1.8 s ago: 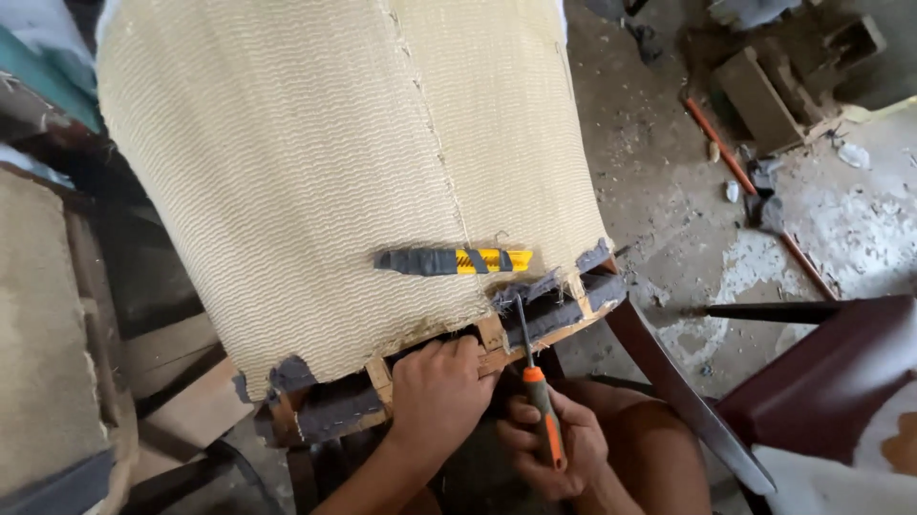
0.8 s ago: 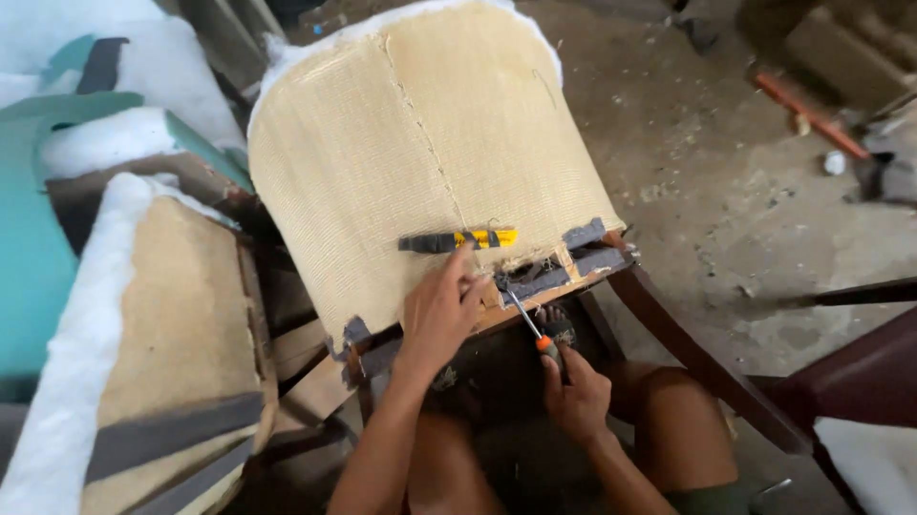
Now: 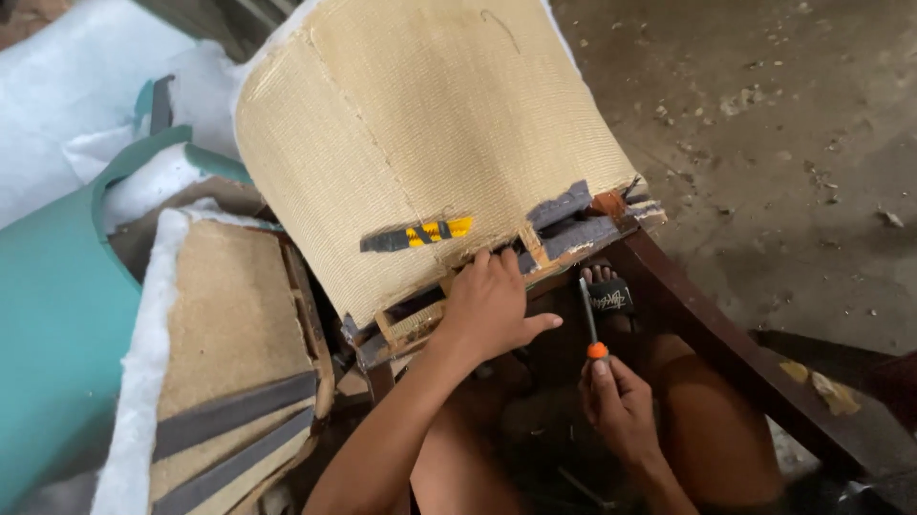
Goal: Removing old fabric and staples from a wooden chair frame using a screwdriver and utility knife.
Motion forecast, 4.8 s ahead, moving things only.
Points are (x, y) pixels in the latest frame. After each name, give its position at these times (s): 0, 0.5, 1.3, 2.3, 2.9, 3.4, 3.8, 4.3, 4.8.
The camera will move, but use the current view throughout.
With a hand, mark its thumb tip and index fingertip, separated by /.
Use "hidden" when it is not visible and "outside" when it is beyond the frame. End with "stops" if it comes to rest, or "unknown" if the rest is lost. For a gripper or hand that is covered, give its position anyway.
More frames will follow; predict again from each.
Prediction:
orange-handled screwdriver: (596, 351) (600, 356) (802, 282) (609, 305) (626, 298) (607, 312) (605, 315) (632, 292) (619, 277)
wooden chair with beige woven back: (437, 172) (443, 182) (421, 197) (437, 185) (416, 202) (409, 198) (397, 197) stops
left hand: (562, 320)/(507, 267) (549, 319)/(504, 258) (495, 319)/(477, 302) (507, 315)/(442, 326) (499, 314)/(449, 334) (508, 313)/(453, 330) (502, 314)/(448, 332) (503, 319)/(448, 332) (492, 314)/(450, 330)
right hand: (596, 360)/(588, 390) (588, 373)/(591, 395) (787, 299)/(766, 325) (620, 330)/(626, 299) (627, 314)/(645, 294) (606, 325)/(610, 311) (607, 332)/(601, 366) (632, 321)/(651, 282) (611, 294)/(629, 271)

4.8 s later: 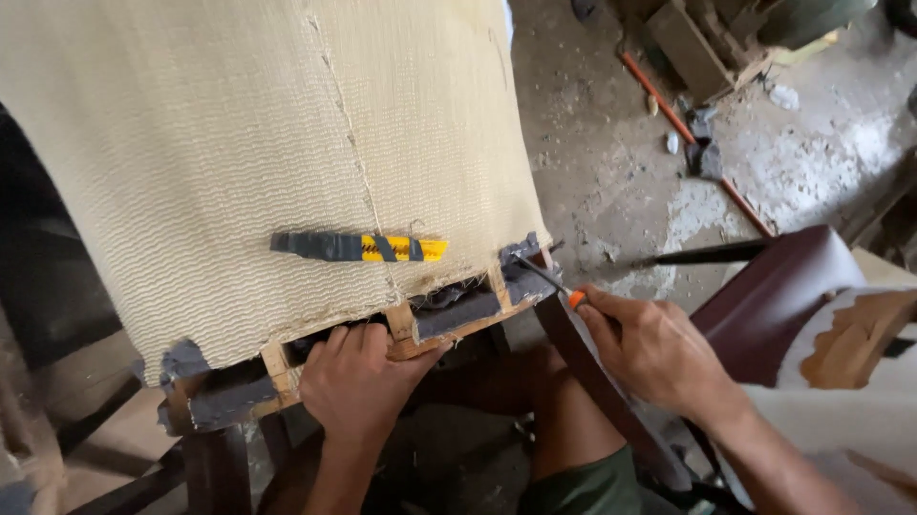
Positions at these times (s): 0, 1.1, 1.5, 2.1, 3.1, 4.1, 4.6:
orange-handled screwdriver: (576, 298) (566, 308) (563, 303) (532, 317) (571, 309) (570, 306) (542, 319)
wooden chair with beige woven back: (315, 186) (317, 182) (305, 187) (324, 175) (349, 173) (348, 168) (328, 158)
right hand: (580, 314)/(576, 292) (574, 323)/(573, 296) (567, 315)/(573, 296) (538, 331)/(540, 310) (572, 324)/(572, 301) (574, 325)/(574, 296) (545, 334)/(547, 307)

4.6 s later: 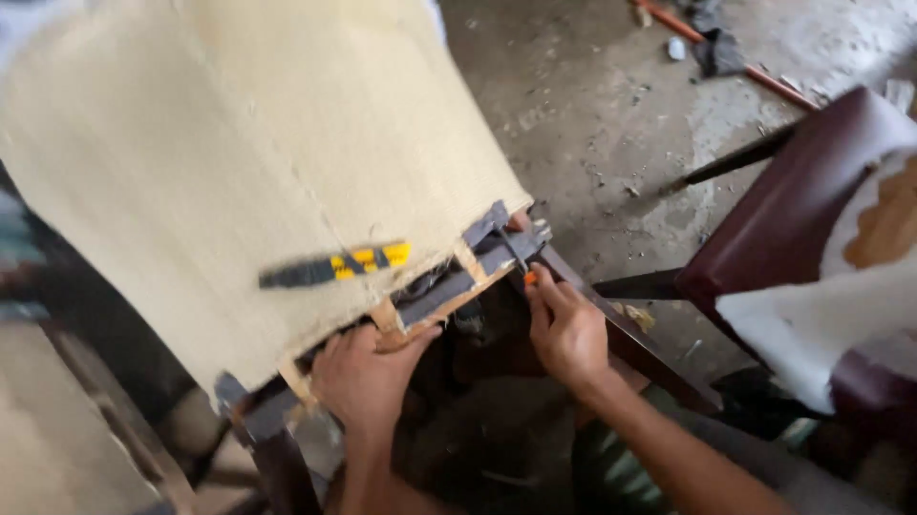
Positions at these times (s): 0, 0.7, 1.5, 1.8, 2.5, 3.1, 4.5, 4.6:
orange-handled screwdriver: (529, 278) (523, 272) (558, 250) (545, 247) (524, 264) (521, 265) (541, 234) (524, 230)
wooden chair with beige woven back: (287, 193) (300, 185) (309, 179) (309, 187) (318, 181) (319, 173) (349, 191) (341, 195)
left hand: (437, 326)/(378, 359) (435, 322)/(373, 362) (440, 326)/(375, 367) (440, 323)/(377, 363) (443, 318)/(383, 357) (434, 322)/(375, 367) (428, 324)/(438, 279) (396, 335)/(393, 292)
right hand: (533, 292)/(532, 265) (523, 285)/(535, 288) (564, 264)/(566, 239) (571, 273)/(553, 238) (524, 266)/(525, 308) (524, 272)/(532, 308) (555, 238)/(555, 250) (535, 226)/(538, 231)

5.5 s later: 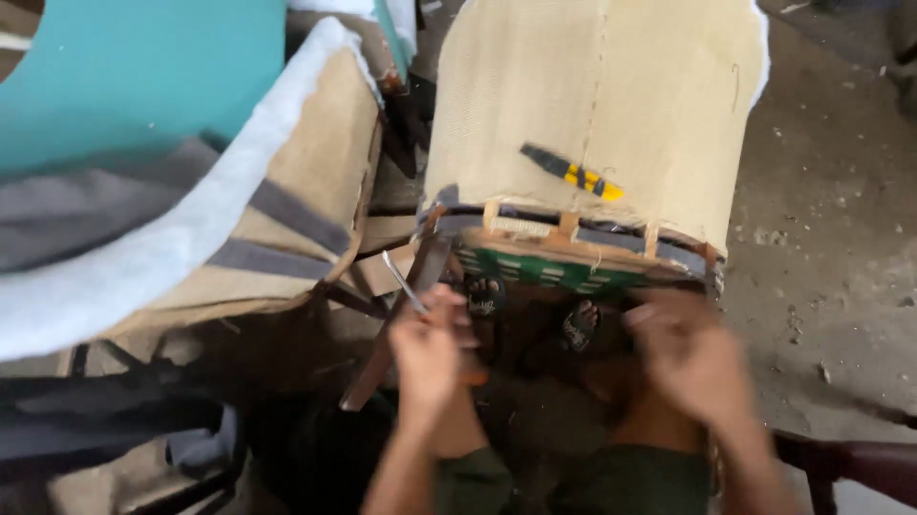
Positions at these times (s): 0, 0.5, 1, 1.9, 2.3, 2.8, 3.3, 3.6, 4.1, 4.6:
orange-handled screwdriver: (426, 313) (352, 339) (394, 308) (476, 354) (533, 314) (546, 298) (514, 265) (506, 258) (500, 252) (489, 249)
wooden chair with beige woven back: (587, 150) (567, 135) (568, 143) (467, 161) (481, 167) (486, 175) (498, 172) (491, 174) (477, 165) (483, 172)
left hand: (443, 296)/(461, 302) (434, 294)/(393, 305) (431, 294)/(401, 315) (444, 317)/(475, 321) (466, 285)/(480, 262) (494, 297)/(489, 311) (528, 330)/(537, 346) (527, 340)/(513, 353) (518, 333)/(504, 343) (524, 339)/(512, 355)
right hand: (645, 318)/(636, 313) (600, 247)/(613, 236) (489, 333)/(492, 332) (466, 373)/(483, 348) (524, 334)/(530, 320) (542, 321)/(563, 302) (520, 283)/(523, 256) (512, 277)/(513, 250) (502, 269)/(508, 246) (493, 271)/(497, 241)

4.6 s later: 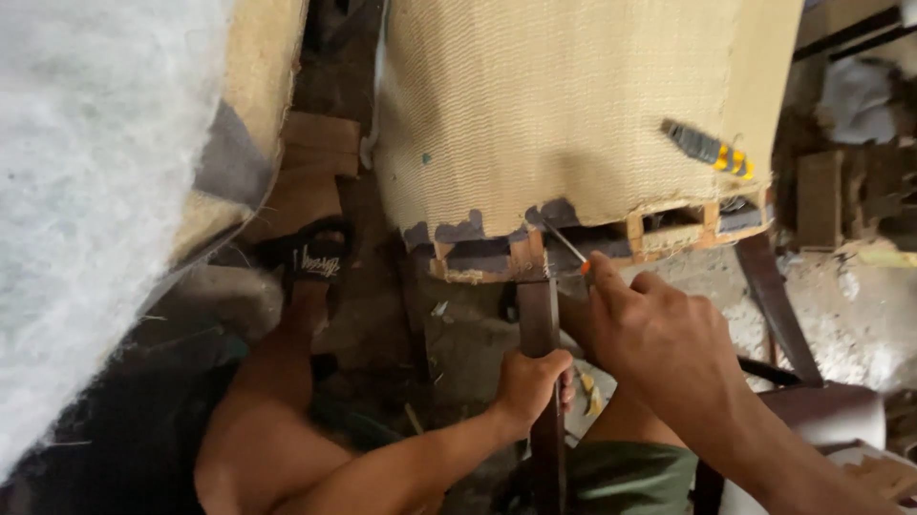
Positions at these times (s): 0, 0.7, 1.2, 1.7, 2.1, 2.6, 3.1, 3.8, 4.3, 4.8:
orange-handled screwdriver: (585, 265) (574, 292) (569, 289) (554, 292) (567, 287) (613, 275) (619, 251) (595, 281) (588, 286) (592, 289)
wooden chair with beige woven back: (573, 136) (604, 115) (596, 126) (603, 127) (599, 136) (596, 123) (581, 117) (581, 122) (588, 120) (593, 122)
left hand: (570, 363)/(562, 386) (566, 360)/(562, 388) (569, 351)/(561, 382) (531, 323)/(561, 374) (529, 325)/(560, 369) (555, 323)/(558, 374) (560, 318)/(563, 384) (550, 325)/(561, 397) stops
right hand: (594, 301)/(597, 255) (582, 316)/(587, 287) (573, 317)/(581, 280) (567, 306)/(562, 327) (575, 303)/(581, 310) (617, 304)/(629, 266) (625, 276)/(625, 246) (599, 314)/(599, 278) (589, 311)/(596, 279) (590, 305)/(601, 280)

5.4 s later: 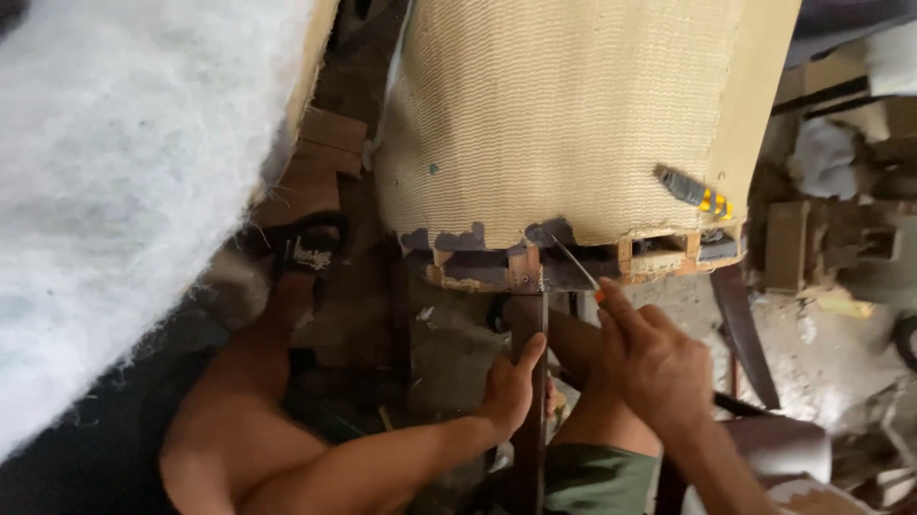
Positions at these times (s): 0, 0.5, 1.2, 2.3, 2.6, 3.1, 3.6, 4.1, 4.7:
orange-handled screwdriver: (599, 293) (591, 308) (612, 272) (591, 301) (588, 301) (604, 294) (613, 281) (587, 302) (577, 310)
wooden chair with beige woven back: (573, 143) (583, 138) (561, 158) (578, 139) (579, 146) (571, 137) (569, 146) (571, 152) (585, 158)
right hand: (600, 320)/(604, 284) (589, 331)/(594, 302) (662, 341)/(624, 272) (595, 323)/(601, 293) (588, 323)/(599, 303) (611, 322)/(611, 285) (623, 307)/(614, 271) (586, 326)/(592, 297) (588, 324)/(586, 320)

